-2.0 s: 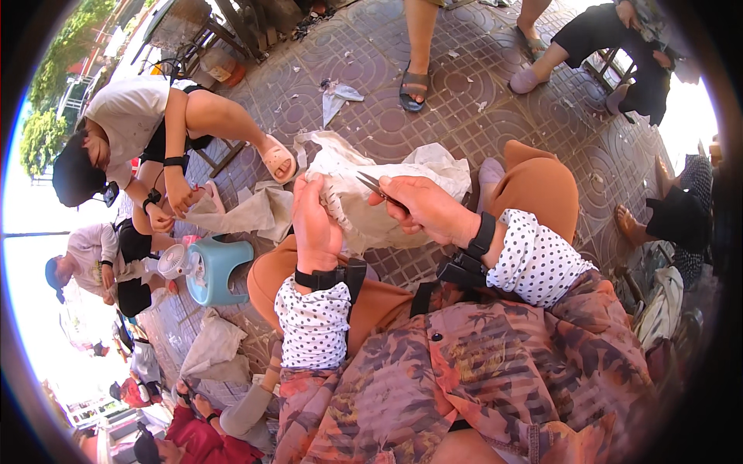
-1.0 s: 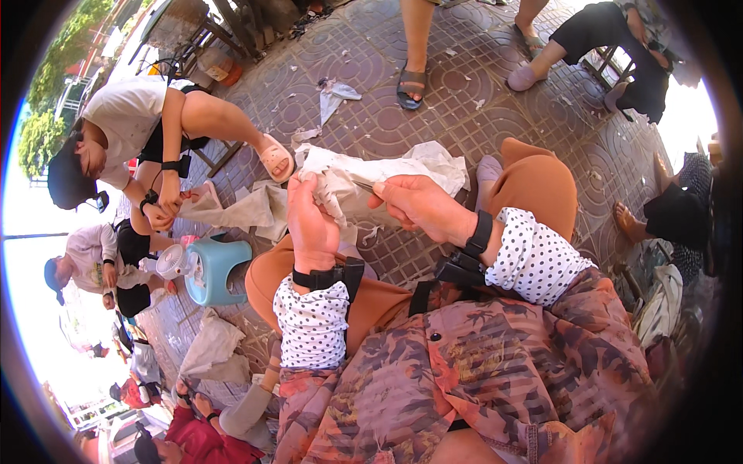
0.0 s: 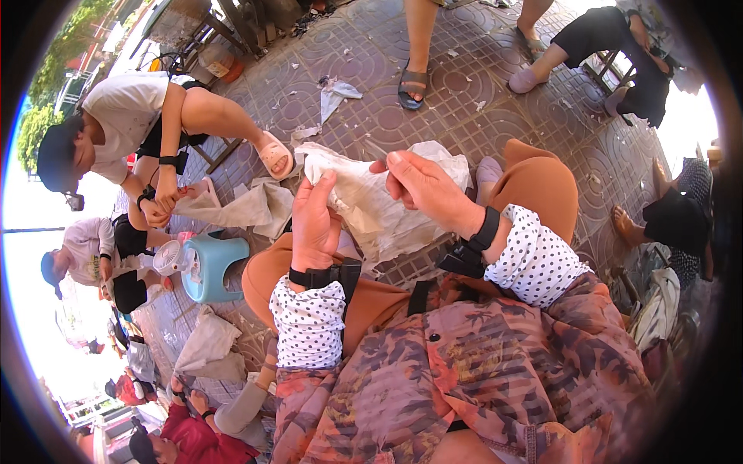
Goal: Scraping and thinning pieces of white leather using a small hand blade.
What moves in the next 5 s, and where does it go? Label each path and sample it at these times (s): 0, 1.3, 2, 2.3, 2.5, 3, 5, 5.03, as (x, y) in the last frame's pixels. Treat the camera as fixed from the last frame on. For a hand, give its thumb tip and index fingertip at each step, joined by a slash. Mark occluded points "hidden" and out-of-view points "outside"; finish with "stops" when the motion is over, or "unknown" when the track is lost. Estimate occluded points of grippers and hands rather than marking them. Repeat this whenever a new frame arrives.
white leather sheet with a fringed edge: (374, 200) (383, 172) (384, 177) (389, 174) (394, 171) (397, 172) (386, 182) (384, 184)
small metal hand blade (snips): hidden (372, 186) (375, 191) (379, 191) (379, 190) (371, 189) (388, 163) (385, 164)
left hand: (330, 175)/(332, 160) (344, 180)/(341, 164) (327, 177)/(325, 160) (332, 182)/(328, 161) (336, 186)/(331, 163) (324, 182)/(322, 157) (350, 178)/(351, 162) (348, 179)/(349, 162)
right hand: (390, 158)/(378, 166) (380, 186)/(367, 198) (382, 188)/(371, 207) (383, 183)/(371, 206) (382, 183)/(371, 203) (380, 188)/(371, 204) (395, 172)/(385, 173) (394, 175)/(386, 169)

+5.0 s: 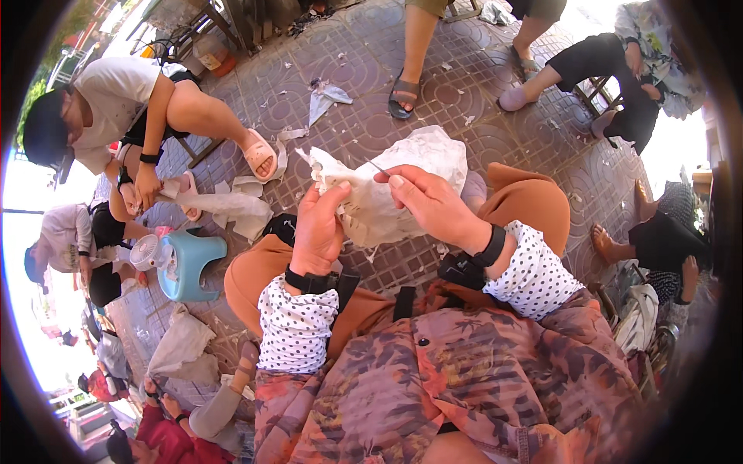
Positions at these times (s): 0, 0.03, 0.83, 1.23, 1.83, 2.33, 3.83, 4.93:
white leather sheet with a fringed edge: (381, 191) (378, 193) (369, 207) (367, 207) (371, 204) (374, 209) (363, 206) (367, 217)
small metal hand blade (snips): (384, 173) (382, 173) (388, 180) (375, 183) (378, 183) (372, 184) (373, 185) (370, 177)
left hand: (344, 185)/(345, 169) (343, 186)/(344, 169) (332, 190)/(343, 174) (334, 188)/(338, 173) (348, 193)/(348, 173) (349, 193)/(350, 172) (324, 193)/(336, 186) (334, 188)/(340, 173)
right hand: (392, 183)/(380, 182) (391, 185)/(381, 179) (378, 194)/(382, 187) (379, 198)/(376, 175) (382, 198)/(380, 179) (380, 198)/(377, 179) (381, 198)/(378, 177) (381, 190)/(376, 173)

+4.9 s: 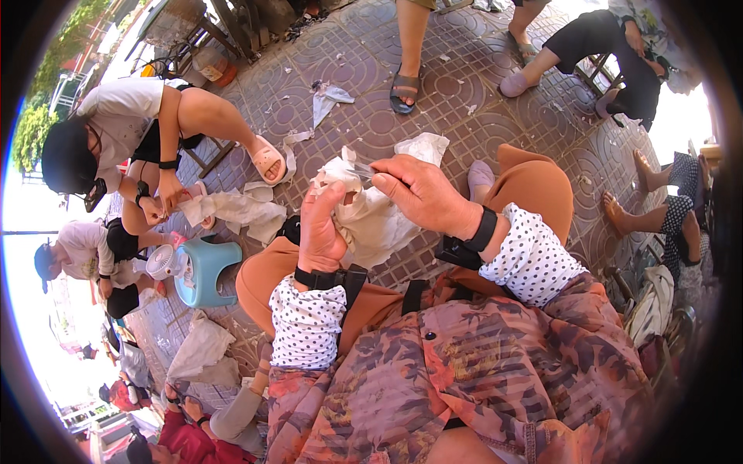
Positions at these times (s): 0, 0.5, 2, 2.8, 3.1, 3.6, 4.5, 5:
white leather sheet with a fringed edge: (369, 211) (363, 201) (365, 199) (381, 210) (385, 208) (390, 212) (386, 204) (382, 210)
small metal hand blade (snips): (368, 172) (377, 179) (367, 181) (380, 152) (391, 156) (390, 135) (383, 169) (370, 179)
right hand: (379, 183)/(374, 167) (375, 191)/(372, 170) (378, 191)/(373, 176) (386, 166)/(380, 156) (380, 165)/(369, 139) (386, 147)/(382, 147) (389, 176)/(383, 160) (381, 191)/(375, 169)

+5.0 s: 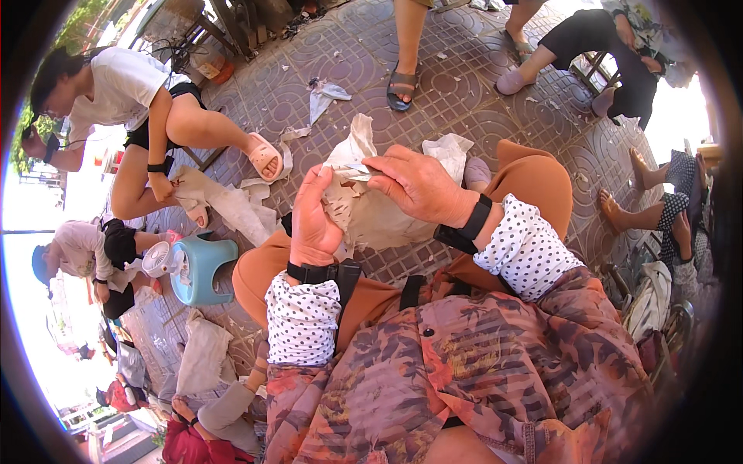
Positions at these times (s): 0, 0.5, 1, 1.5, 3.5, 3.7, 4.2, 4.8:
white leather sheet with a fringed edge: (377, 203) (375, 202) (373, 203) (377, 197) (388, 207) (391, 208) (393, 212) (396, 203)
small metal hand blade (snips): (366, 172) (363, 173) (365, 173) (382, 166) (377, 164) (363, 168) (363, 171) (377, 148)
right hand: (376, 184)/(370, 162) (375, 184)/(373, 169) (377, 180)/(374, 167) (377, 175)/(373, 157) (380, 174)/(378, 157) (375, 180)/(372, 165) (374, 181)/(370, 167) (384, 161)/(380, 149)

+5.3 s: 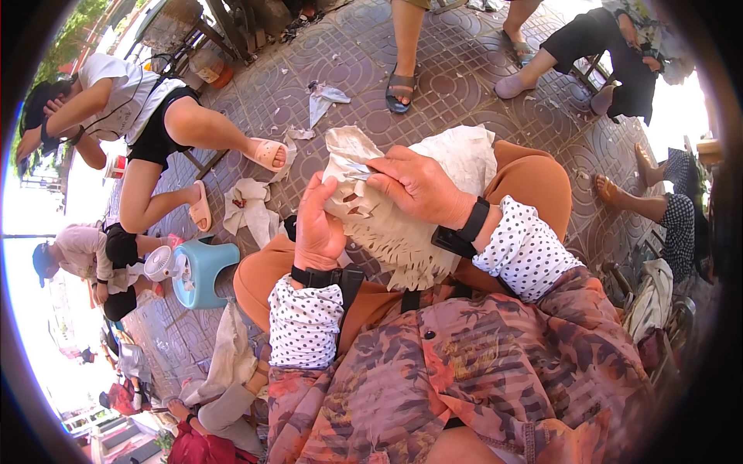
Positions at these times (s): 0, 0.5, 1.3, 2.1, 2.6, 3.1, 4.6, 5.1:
white leather sheet with a fringed edge: (397, 215) (397, 215) (390, 178) (400, 152) (403, 163) (409, 151) (440, 174) (438, 176)
small metal hand blade (snips): (365, 172) (364, 169) (409, 123) (432, 235) (423, 220) (441, 206) hidden hidden
left hand: (330, 178)/(339, 166) (333, 178)/(342, 166) (295, 171)/(306, 158) (285, 165)/(299, 149) (296, 164)/(311, 151) (331, 192)/(317, 172) (355, 211)/(361, 212) (344, 213)/(351, 213)
right hand: (375, 181)/(373, 168) (375, 177)/(373, 170) (402, 140)/(402, 135) (419, 244)/(406, 238) (406, 211)/(394, 207) (440, 185)/(432, 180) (419, 218)/(415, 219) (423, 209)/(419, 210)

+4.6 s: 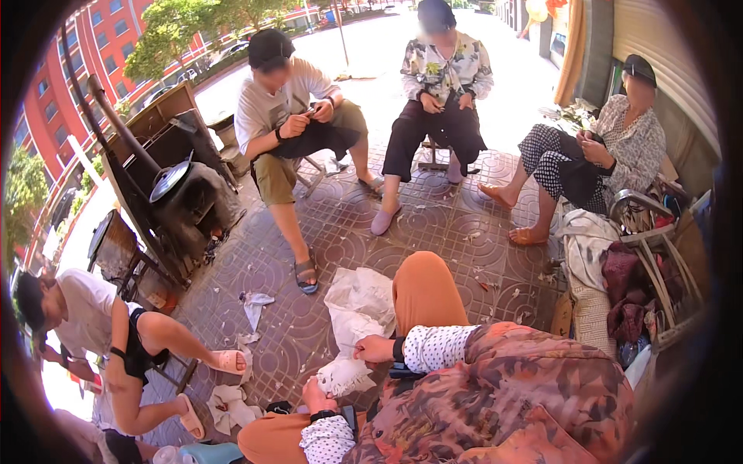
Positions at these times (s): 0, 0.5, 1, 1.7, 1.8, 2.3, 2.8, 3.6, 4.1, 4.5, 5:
white leather sheet with a fringed edge: (356, 319) (357, 322) (357, 326) (357, 317) (357, 336) (367, 327) (356, 335) (359, 324) (356, 319) (350, 316) (345, 318)
left hand: (311, 375)/(316, 375) (305, 381)/(311, 379) (309, 382)/(314, 380) (313, 382)/(321, 381) (313, 382)/(322, 382) (317, 374)/(325, 372) (317, 385)/(321, 385) (336, 368)/(339, 369) (352, 362)/(351, 362) (352, 356)/(356, 358) (347, 351)/(352, 351)
right hand: (357, 356)/(356, 359) (357, 349)/(355, 351) (355, 364)/(355, 364) (353, 336)/(351, 337) (355, 321)/(353, 323) (436, 154)/(433, 157) (386, 373)/(386, 371) (393, 370)/(395, 369) (385, 386)/(386, 383) (381, 382)/(390, 377) (385, 379)/(391, 374)

